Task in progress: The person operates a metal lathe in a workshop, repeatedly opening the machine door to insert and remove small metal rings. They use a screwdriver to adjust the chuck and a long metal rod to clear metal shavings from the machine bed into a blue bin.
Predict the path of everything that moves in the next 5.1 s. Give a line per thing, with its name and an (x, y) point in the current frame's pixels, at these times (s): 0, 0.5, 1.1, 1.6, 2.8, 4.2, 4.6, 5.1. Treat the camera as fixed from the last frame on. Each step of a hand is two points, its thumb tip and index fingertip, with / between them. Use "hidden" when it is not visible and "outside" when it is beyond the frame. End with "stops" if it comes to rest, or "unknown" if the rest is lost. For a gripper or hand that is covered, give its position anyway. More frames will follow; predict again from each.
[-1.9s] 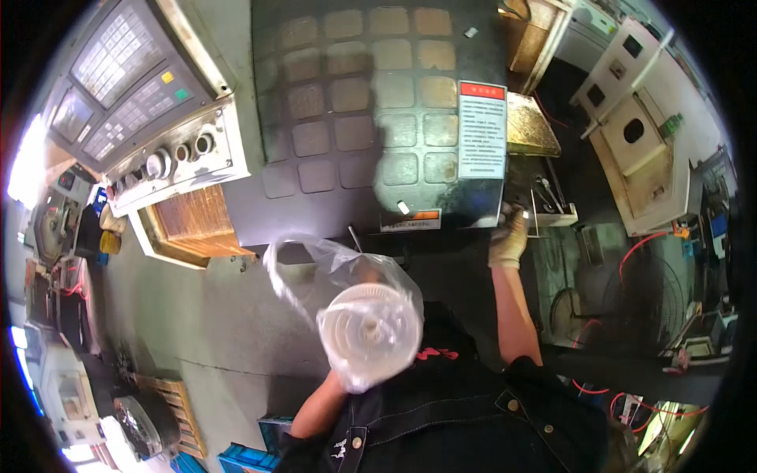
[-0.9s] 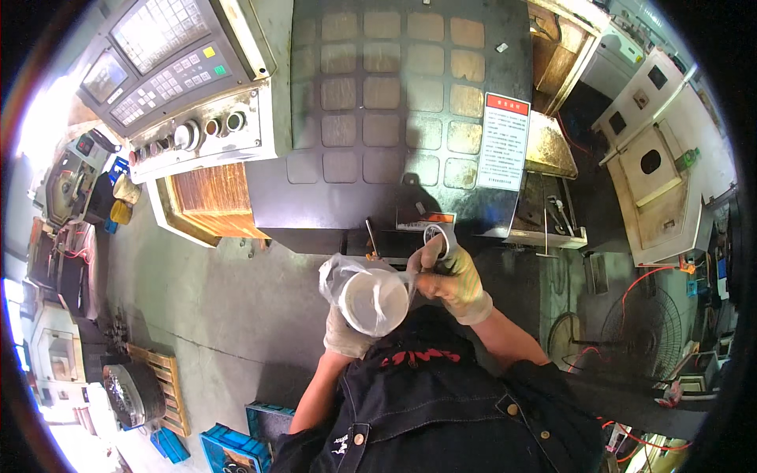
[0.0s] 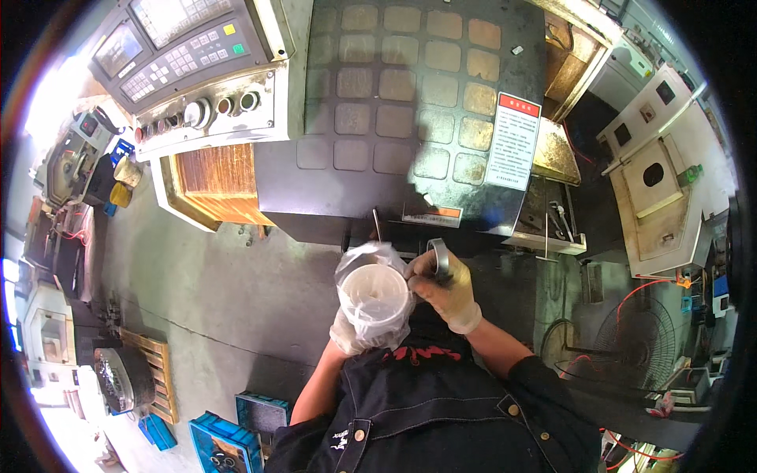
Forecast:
drink cup with straw in a plastic bag: (374, 299) (381, 318) (383, 324) (368, 309) (360, 382) (375, 376) (376, 366) (365, 358)
small metal ring: (439, 259) (416, 266) (404, 263) (434, 275) (464, 334) (469, 325) (461, 321) (442, 315)
left hand: (385, 323)/(384, 289) (394, 339)/(387, 292) (390, 339)/(384, 297) (383, 329)/(376, 294) (339, 386)/(324, 355) (363, 370)/(343, 336) (356, 366)/(344, 328) (348, 362)/(332, 319)
right hand: (410, 286)/(420, 272) (402, 293)/(399, 279) (390, 288)/(390, 274) (406, 314)/(419, 293) (423, 368)/(419, 363) (423, 358)/(417, 357) (417, 354)/(414, 349) (412, 351)/(403, 348)

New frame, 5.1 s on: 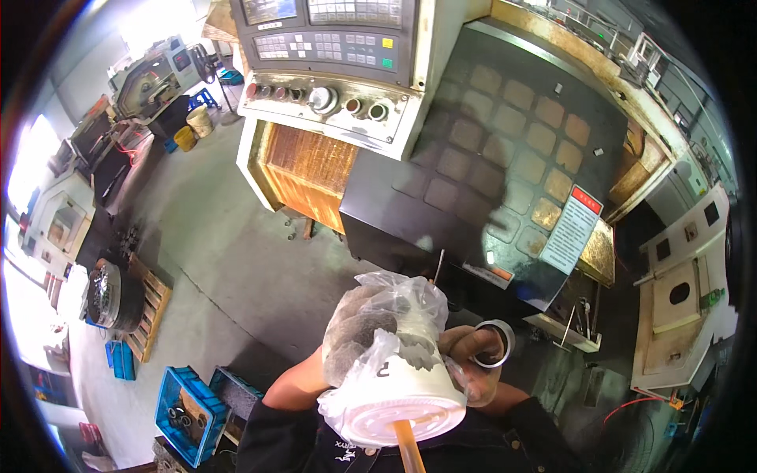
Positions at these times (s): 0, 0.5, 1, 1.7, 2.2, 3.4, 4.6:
drink cup with straw in a plastic bag: (396, 370) (379, 370) (336, 244) outside outside stops
small metal ring: (492, 344) (474, 352) (514, 327) (522, 333) (520, 343) (527, 288) (509, 284)
orange air gun with long metal nozzle: (436, 277) (436, 277) (436, 277) (436, 277) (436, 277) (453, 303) (474, 297)
dark gray sliding lathe door with white warning label: (494, 175) (494, 175) (494, 175) (494, 175) (494, 175) (492, 159) (472, 145)
left hand: (389, 365)/(395, 322) (378, 367)/(367, 313) (342, 280)/(314, 218) outside outside (417, 303)/(407, 289) (422, 312)/(411, 287)
right hand: (458, 367)/(451, 363) (438, 370)/(431, 363) (482, 343)/(488, 325) (512, 338)/(504, 329) (512, 344)/(503, 341) (528, 290)/(511, 295) (509, 283)/(494, 288)

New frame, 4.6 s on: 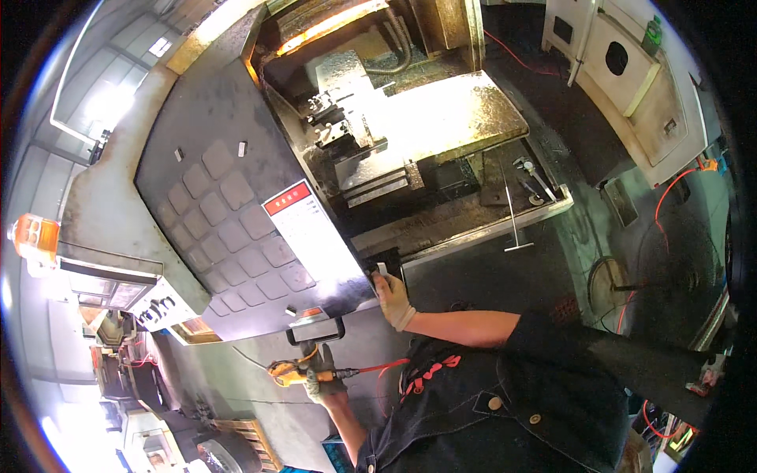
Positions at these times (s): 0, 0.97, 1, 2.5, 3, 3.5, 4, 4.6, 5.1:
small metal ring: (381, 271) (405, 286) (408, 286) hidden hidden (325, 193) (330, 189) (312, 213) (303, 233)
small metal ring: hidden (267, 169) (267, 169) (279, 151) (298, 167) (308, 178) (319, 193) (298, 209) (298, 223)
orange air gun with long metal nozzle: (287, 372) (328, 321) (331, 320) (295, 232) (288, 179) (294, 143) (287, 161) (279, 211) (280, 231)
dark gray sliding lathe door with white warning label: (242, 213) (176, 220) stops
left hand: (308, 372)/(298, 354) (352, 327)/(338, 309) (353, 328)/(339, 310) (319, 253)/(306, 245) (306, 205)/(299, 199) (301, 165)/(299, 165) (300, 184)/(294, 177) (307, 218)/(299, 216) (306, 237)/(298, 238)
right hand: (374, 276)/(372, 285) (404, 284)/(400, 293) (408, 285)/(404, 296) (291, 159)/(300, 144) (307, 174)/(306, 182) (323, 198)/(328, 202) (328, 197)/(330, 199) (321, 225)/(322, 220) (320, 243)/(309, 229)

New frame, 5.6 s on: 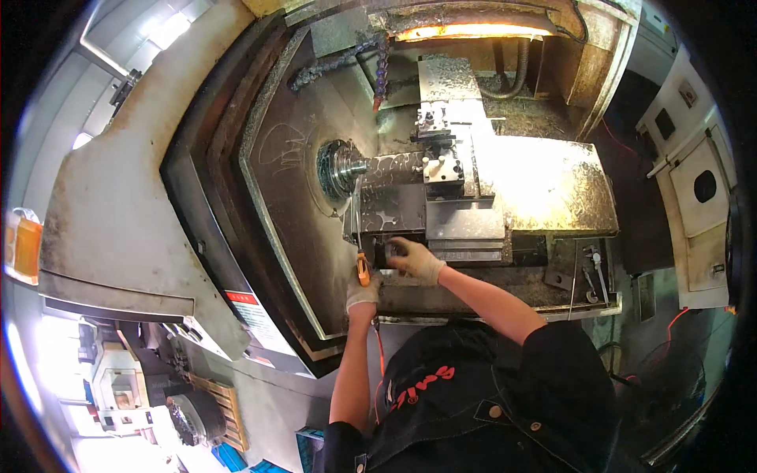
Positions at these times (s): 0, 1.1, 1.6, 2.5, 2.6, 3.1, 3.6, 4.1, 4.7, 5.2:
small metal ring: (389, 250) (380, 164) (371, 165) (378, 159) (380, 155) (358, 168) hidden hidden hidden hidden
small metal ring: hidden hidden hidden hidden hidden hidden (349, 353) (355, 358) (458, 378) (535, 374)
orange air gun with long metal nozzle: (363, 270) (360, 244) (362, 358) (219, 359) (220, 357) (227, 354) (238, 331) (354, 423) (406, 436) (426, 454)
dark gray sliding lathe door with white warning label: (215, 225) (215, 225) (215, 225) (215, 225) (215, 225) (215, 225) (257, 272) (257, 271) (330, 300) (400, 295)
left hand: (379, 274)/(366, 268) (366, 252)/(353, 248) (371, 355)/(365, 341) (217, 359)/(213, 342) (218, 355)/(217, 342) (228, 361)/(221, 341) (235, 342)/(232, 327) (362, 424)/(351, 417) (413, 443)/(410, 440) (434, 460)/(429, 459)
right hand: (390, 262)/(391, 246) (373, 173)/(380, 156) (370, 176)/(371, 155) (377, 160)/(382, 146) (381, 158)/(386, 145) (370, 187)/(369, 179) (325, 358)/(319, 347) (327, 369)/(329, 349) (446, 385)/(441, 374) (536, 364)/(529, 349)

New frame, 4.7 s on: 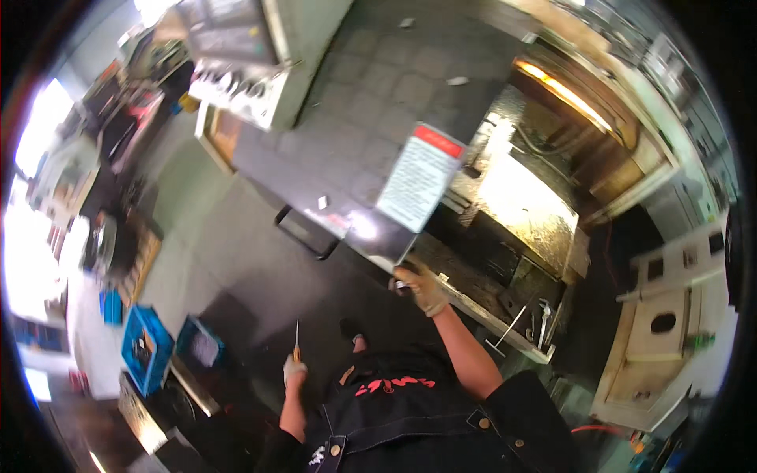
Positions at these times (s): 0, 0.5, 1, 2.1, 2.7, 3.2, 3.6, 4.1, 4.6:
small metal ring: (401, 286) (461, 332) (329, 294) (157, 349) (164, 349) (147, 378) hidden hidden hidden
orange air gun with long metal nozzle: (297, 352) (302, 384) (270, 396) hidden (320, 411) (346, 408) (371, 430) (382, 413) (354, 420)
dark gray sliding lathe door with white warning label: (378, 130) (416, 169) (404, 173) hidden hidden hidden hidden hidden hidden
left hand: (299, 363)/(297, 359) (306, 395)/(302, 392) (277, 403)/(275, 401) (313, 424)/(314, 428) (314, 405)/(317, 414) (347, 397)/(347, 408) (363, 423)/(371, 425) (378, 412)/(382, 413) (348, 410)/(349, 420)
right hand: (399, 268)/(395, 264) (466, 323)/(463, 313) (317, 280)/(315, 284) (179, 398)/(192, 396) (169, 348)/(164, 351) (143, 372)/(145, 374) (180, 429)/(189, 436) (190, 440)/(201, 447) outside

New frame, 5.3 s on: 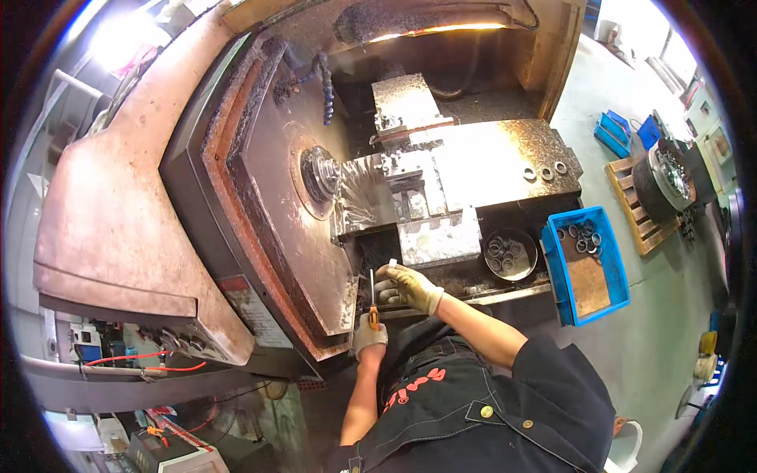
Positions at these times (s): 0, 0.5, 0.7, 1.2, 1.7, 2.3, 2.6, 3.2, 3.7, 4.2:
small metal ring: (392, 266) (350, 170) (349, 172) (348, 175) (346, 179) (348, 181) (350, 182) (349, 179) (337, 170) (341, 171)
orange air gun with long metal nozzle: (374, 316) (356, 284) (351, 275) (343, 244) (348, 246) (346, 243) (349, 255) (341, 239) (345, 238) (361, 272)
left hand: (379, 324)/(371, 315) (364, 289)/(353, 281) (358, 281)/(349, 275) (348, 251)/(340, 245) (352, 254)/(345, 249) (349, 255)/(342, 249) (352, 263)/(346, 257) (345, 247)/(338, 243) (348, 245)/(341, 240) (368, 277)/(357, 268)
right hand: (388, 271)/(381, 276) (342, 167)/(351, 162) (332, 164)/(340, 160) (332, 164)/(337, 165) (343, 168)/(337, 173) (345, 173)/(340, 182) (349, 173)/(345, 181) (345, 178)/(346, 179) (338, 171)/(337, 172) (337, 177)/(341, 167)

